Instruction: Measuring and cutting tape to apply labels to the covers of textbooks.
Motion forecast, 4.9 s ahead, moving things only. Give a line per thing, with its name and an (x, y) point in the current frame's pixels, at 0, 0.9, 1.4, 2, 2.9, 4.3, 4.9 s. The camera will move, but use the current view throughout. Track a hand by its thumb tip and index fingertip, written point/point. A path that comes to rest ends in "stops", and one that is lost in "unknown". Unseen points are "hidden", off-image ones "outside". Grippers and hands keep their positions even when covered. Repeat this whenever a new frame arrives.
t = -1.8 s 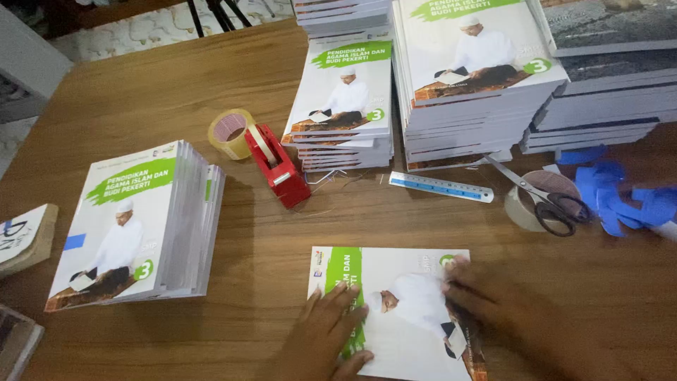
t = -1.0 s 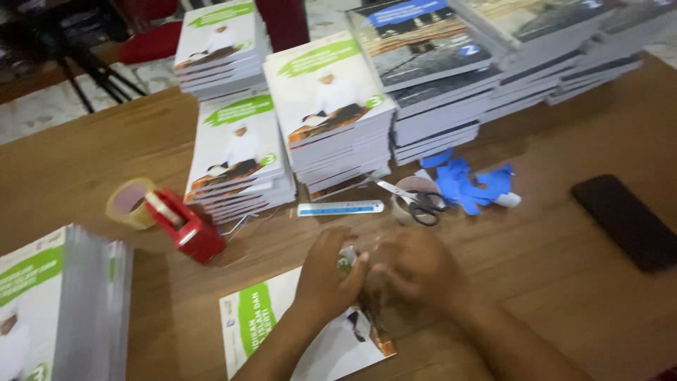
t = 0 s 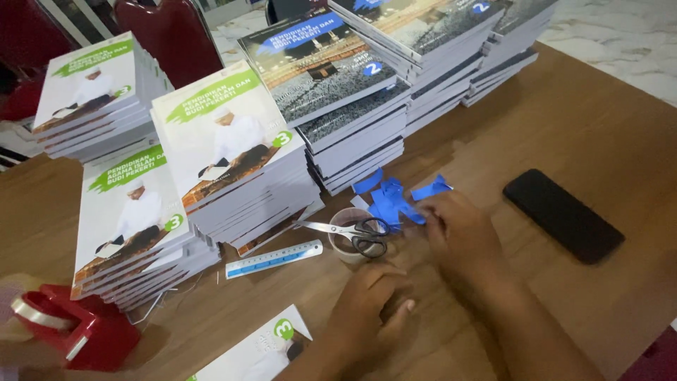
blue paper label strip: (413, 214) (373, 275) (303, 291) outside (134, 360) (167, 374) (174, 375)
black-handled scissors: (351, 232) (351, 232) (354, 229) (348, 215) (256, 333) outside outside
left hand: (408, 305)/(409, 286) (365, 271)/(367, 269) (289, 315)/(301, 309) outside outside/(136, 355) outside/(165, 370) outside/(175, 370)
right hand: (430, 216)/(417, 211) (401, 255)/(379, 249) (381, 251)/(369, 233) (367, 239)/(358, 222) outside outside outside

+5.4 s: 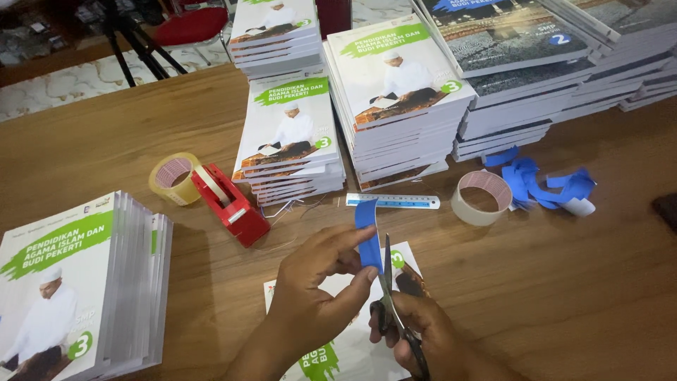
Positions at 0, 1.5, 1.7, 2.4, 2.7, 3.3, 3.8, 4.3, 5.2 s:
left hand: (371, 270)/(374, 234) (372, 272)/(375, 235) (373, 273)/(374, 233) (372, 271)/(369, 230) (372, 274)/(365, 223) (373, 276)/(361, 219) (375, 276)/(366, 219) (377, 278)/(369, 222) (379, 282)/(372, 219)
right hand: (399, 342)/(376, 330) (401, 344)/(376, 333) (403, 345)/(373, 331) (404, 350)/(380, 334) (401, 351)/(385, 336) (385, 345)/(390, 337) (388, 343)/(387, 335) stops

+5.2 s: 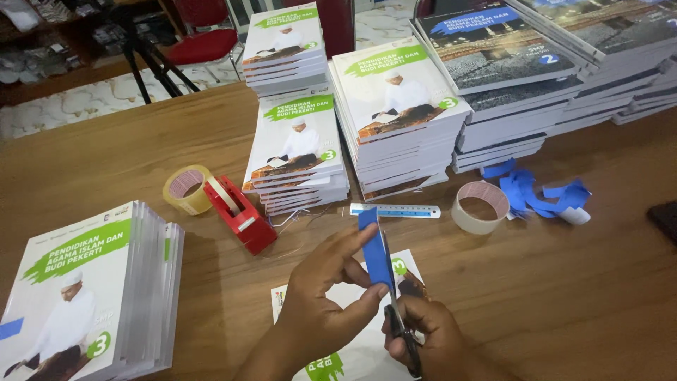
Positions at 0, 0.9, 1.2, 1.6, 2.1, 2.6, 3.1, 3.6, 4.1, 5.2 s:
blue paper label strip: (376, 250) (377, 253) (383, 260) (381, 258) (378, 265) (378, 267) (380, 272) (380, 274) (386, 276) (387, 279)
left hand: (383, 286)/(376, 226) (384, 288)/(378, 228) (387, 295)/(382, 235) (387, 295)/(380, 233) (375, 274)/(374, 244) (378, 277)/(373, 247) (382, 279)/(379, 252) (382, 281)/(376, 274) (388, 282)/(384, 254) (387, 285)/(384, 257)

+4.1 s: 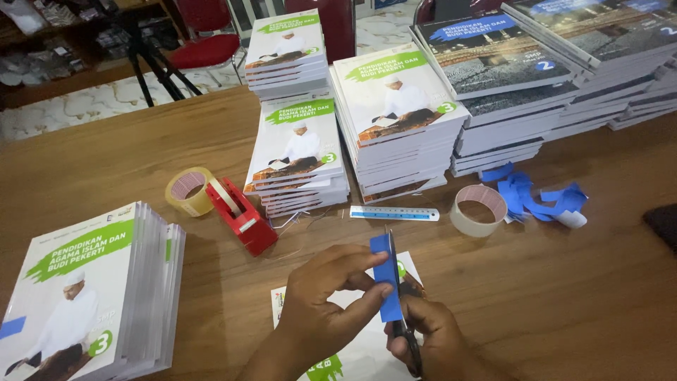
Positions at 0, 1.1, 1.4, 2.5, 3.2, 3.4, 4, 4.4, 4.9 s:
blue paper label strip: (386, 278) (387, 281) (384, 279) outside (385, 356) (393, 340) (377, 326) (372, 326) (341, 329)
black-handled scissors: (403, 307) (403, 307) (415, 281) (342, 284) (416, 239) (421, 246) (417, 242) stops
white and green textbook: (355, 327) (355, 327) (355, 327) (355, 327) (355, 327) (355, 327) (355, 327) (355, 327) (345, 308)
left hand: (388, 284)/(384, 257) (387, 287)/(384, 259) (386, 285)/(380, 256) outside (375, 380)/(396, 367) (380, 370)/(399, 355) (355, 365)/(377, 340) (365, 359)/(366, 337) (359, 343)/(358, 324)
right hand: (392, 342)/(391, 336) (388, 337)/(398, 337) (398, 293)/(400, 295) (366, 294)/(364, 295) (440, 253)/(432, 241) (433, 264)/(430, 249) (384, 295)/(383, 285) (379, 317)/(374, 309) (360, 363)/(355, 354)

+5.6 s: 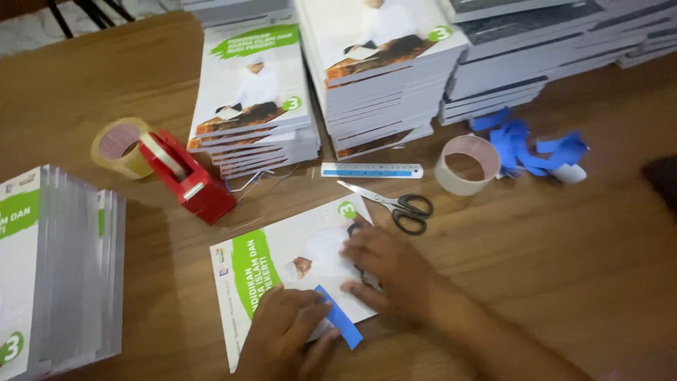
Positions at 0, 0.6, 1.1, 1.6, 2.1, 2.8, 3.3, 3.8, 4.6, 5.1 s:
blue paper label strip: (338, 316) (334, 319) (334, 319) (334, 319) (335, 320) (340, 332) (348, 331) (342, 341) stops
small blue and white ruler: (372, 170) (372, 170) (368, 172) (356, 234) (393, 271) (398, 307) stops
left hand: (338, 330)/(327, 307) (334, 198)/(312, 170) (327, 172)/(313, 151) (308, 256)/(282, 226) (347, 332)/(325, 309) (349, 346)/(336, 318) (352, 343)/(340, 315) (351, 358)/(331, 319) stops
right hand: (344, 281)/(344, 255) (382, 230)/(397, 186) (385, 225)/(398, 192) (371, 255)/(372, 227) (405, 290)/(393, 254) (407, 321)/(400, 291) (408, 327)/(403, 296) (414, 323)/(407, 297) (411, 322)/(409, 299) (409, 324)/(403, 302)

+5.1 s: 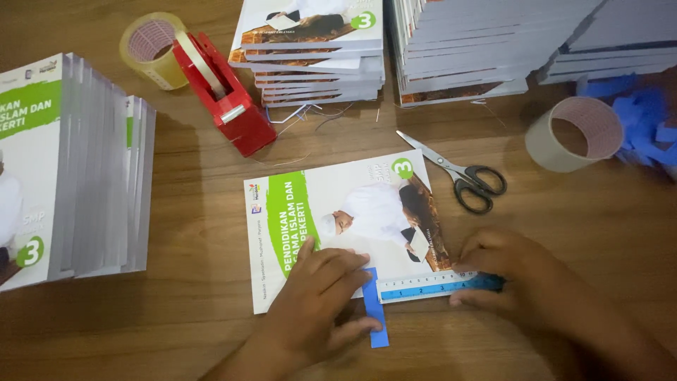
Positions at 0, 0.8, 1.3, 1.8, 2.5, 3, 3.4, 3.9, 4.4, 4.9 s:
blue paper label strip: (374, 308) (374, 306) (376, 307) (375, 310) (375, 307) (369, 291) (367, 284) (363, 295) (361, 306) (364, 307)
small blue and white ruler: (441, 285) (441, 268) (455, 261) (411, 222) (400, 218) (356, 220) stops
piece of clear adhesive tape: hidden hidden hidden hidden hidden hidden hidden (209, 106) (234, 121) (312, 210)
left hand: (383, 328)/(368, 280) (383, 330)/(370, 278) (381, 331)/(370, 278) (380, 336)/(368, 282) (378, 335)/(368, 278) (359, 284)/(366, 273) (357, 286)/(362, 269) (359, 309)/(358, 271) (356, 340)/(349, 291) (367, 338)/(360, 274)
right hand: (453, 304)/(450, 280) (452, 289)/(448, 248) (469, 285)/(462, 250) (415, 248)/(426, 217) (404, 222)/(407, 200) (224, 81)/(251, 111) (206, 81)/(214, 95) (211, 108)/(223, 79) (238, 123)/(243, 92) (313, 211)/(316, 212)

